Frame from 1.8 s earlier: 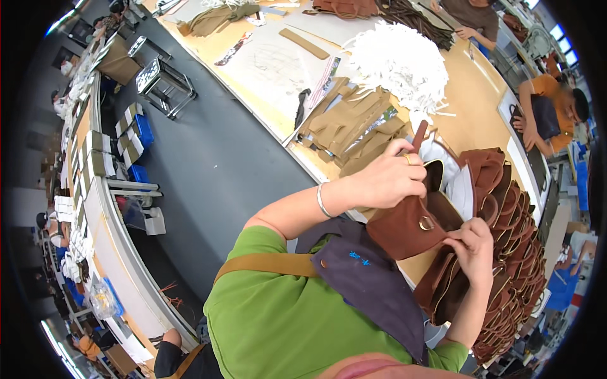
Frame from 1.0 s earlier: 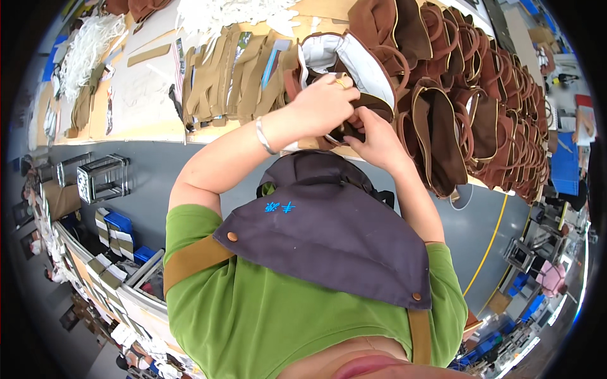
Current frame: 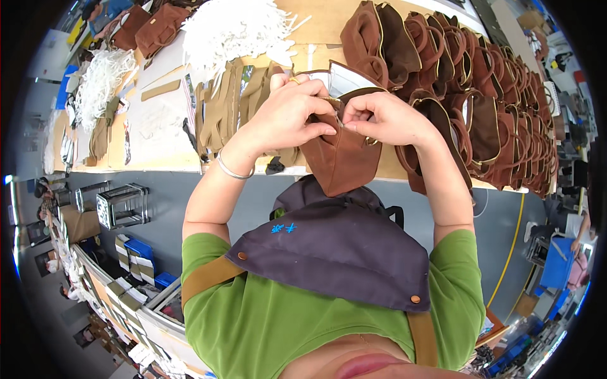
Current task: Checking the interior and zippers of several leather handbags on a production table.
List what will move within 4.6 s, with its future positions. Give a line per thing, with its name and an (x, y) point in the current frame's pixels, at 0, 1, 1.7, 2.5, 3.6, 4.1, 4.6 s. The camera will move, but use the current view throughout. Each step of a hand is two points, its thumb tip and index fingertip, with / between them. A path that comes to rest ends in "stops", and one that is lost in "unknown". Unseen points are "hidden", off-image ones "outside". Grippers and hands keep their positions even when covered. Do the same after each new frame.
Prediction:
left hand: (329, 133)/(325, 124) (323, 126)/(319, 120) (323, 125)/(315, 119) (323, 110)/(320, 106) (330, 109)/(320, 107) (330, 105)/(329, 100) (323, 107)/(322, 105)
right hand: (353, 127)/(351, 123) (349, 126)/(344, 123) (345, 128)/(340, 124) (344, 115)/(345, 118) (343, 116)/(348, 115) (340, 117)/(343, 115) (332, 129)/(342, 125)

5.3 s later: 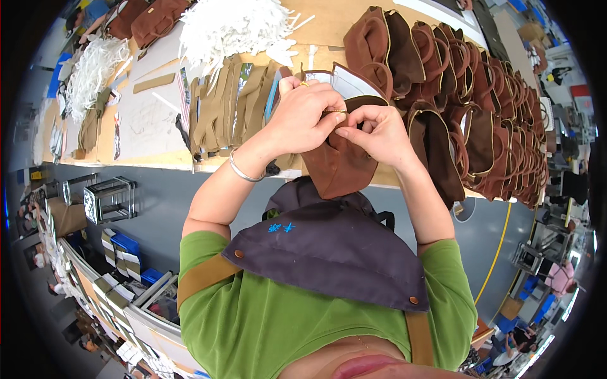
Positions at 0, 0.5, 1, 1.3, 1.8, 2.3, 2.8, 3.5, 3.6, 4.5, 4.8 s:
brown leather handbag with white lining: (339, 144) (336, 143) (328, 151) (330, 152) (327, 156) (326, 154) (326, 155) (323, 157) stops
left hand: (338, 116)/(335, 115) (338, 116)/(335, 114) (327, 133)/(331, 128) (328, 140)/(330, 139) (325, 147)/(330, 148) (313, 134)/(309, 129) (312, 136)/(311, 132) (310, 135)/(310, 139) (312, 137)/(313, 138) (312, 145)/(308, 141) (314, 148)/(310, 138)
right hand: (340, 131)/(346, 132) (351, 147)/(365, 121) (357, 148)/(361, 135) (357, 136)/(358, 134) (350, 137)/(352, 136) (355, 138)/(351, 134) (360, 136)/(357, 131) (356, 141)/(350, 137) (353, 139)/(343, 135) (341, 158)/(345, 143) (336, 160)/(340, 143)

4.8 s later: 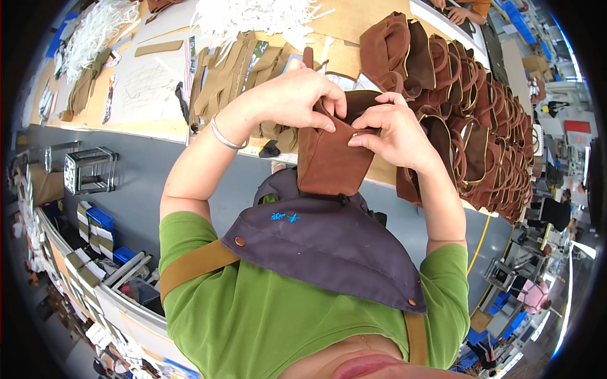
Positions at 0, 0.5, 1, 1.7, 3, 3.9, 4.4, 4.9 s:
brown leather handbag with white lining: (337, 138) (337, 138) (341, 138) (338, 138) (340, 135) (348, 131) (342, 124) (342, 128)
left hand: (332, 129)/(330, 119) (333, 129)/(331, 117) (340, 130)/(336, 122) (339, 129)/(335, 122) (335, 130)/(329, 122) (331, 130)/(323, 134) (335, 134)/(337, 131) (340, 122)/(341, 122)
right hand: (353, 144)/(357, 129) (353, 133)/(356, 123) (358, 127)/(354, 127) (358, 125)/(356, 123) (362, 145)/(365, 133) (356, 147)/(365, 147) (351, 147)/(361, 142) (349, 137)/(355, 131)

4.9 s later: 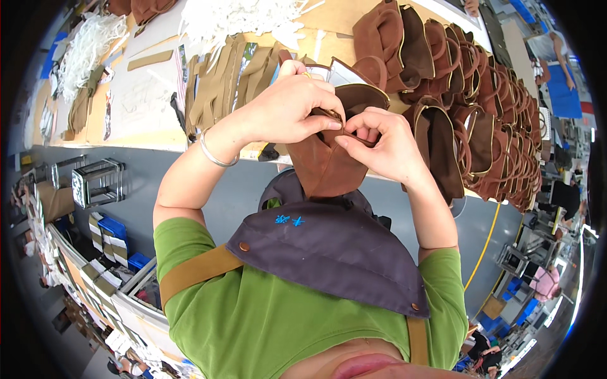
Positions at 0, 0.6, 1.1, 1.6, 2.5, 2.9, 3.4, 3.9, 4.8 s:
brown leather handbag with white lining: (334, 133) (339, 134) (335, 121) (334, 79) (354, 117) (356, 115) (355, 116) (357, 113) (363, 127)
left hand: (331, 127)/(332, 127) (335, 123)/(340, 120) (265, 126)/(275, 84) (302, 153)/(312, 145) (345, 105)/(358, 104) (317, 103)/(327, 101) (335, 117)/(341, 115) (354, 113)/(360, 106) (371, 141)/(379, 137)
right hand: (343, 141)/(349, 133) (341, 135)/(351, 132) (354, 136)/(366, 132) (382, 81)/(383, 58) (359, 145)/(363, 131) (396, 135)/(397, 127) (384, 127)/(387, 123) (361, 134)/(367, 127) (394, 108)/(388, 107)

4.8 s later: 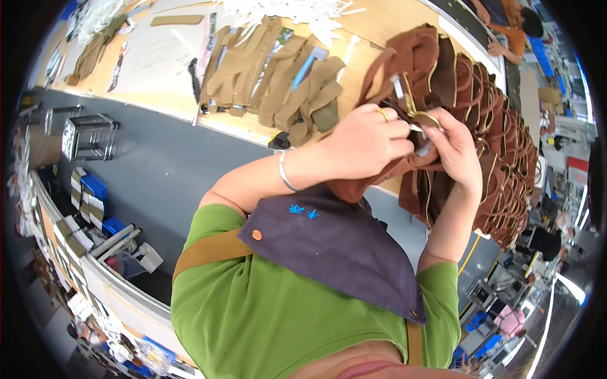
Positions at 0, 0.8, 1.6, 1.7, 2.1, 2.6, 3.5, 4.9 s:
brown leather handbag with white lining: (389, 137) (367, 141) (368, 137) (366, 136) (365, 135) (365, 136) (363, 132) (373, 135)
tan fabric strap: (313, 99) (302, 103) (297, 17) (269, 27) (254, 57) (235, 40) (256, 58) (256, 58)
left hand: (395, 152)/(402, 151) (310, 127)/(301, 118) outside outside (246, 93)/(248, 80) outside (320, 96)/(333, 79) (388, 145)/(385, 134)
right hand: (422, 127)/(416, 125) (416, 126)/(412, 125) (409, 124)/(405, 124) (406, 123)/(403, 122) (401, 121)/(399, 121) (399, 120)/(397, 121) (396, 117)/(399, 125) (406, 138)/(401, 133)

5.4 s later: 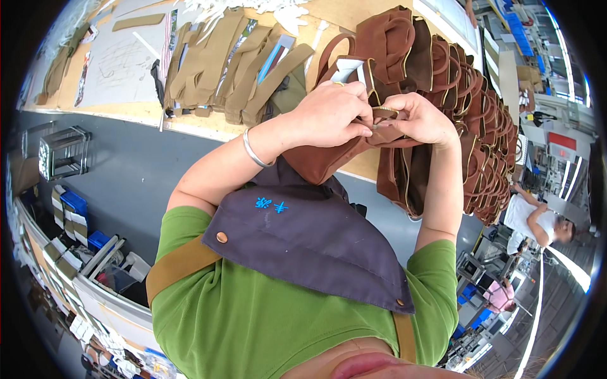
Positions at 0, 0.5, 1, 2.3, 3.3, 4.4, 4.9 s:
left hand: (368, 135)/(362, 127) (367, 135)/(361, 127) (369, 133)/(360, 128) (368, 133)/(362, 129) (362, 133)/(357, 124) (378, 110)/(375, 105) (379, 110)/(375, 105)
right hand: (383, 127)/(379, 125) (385, 128)/(372, 122) (385, 126)/(377, 124) (380, 136)/(376, 128) (374, 134)/(370, 119) (389, 125)/(394, 123) (388, 121)/(394, 118)

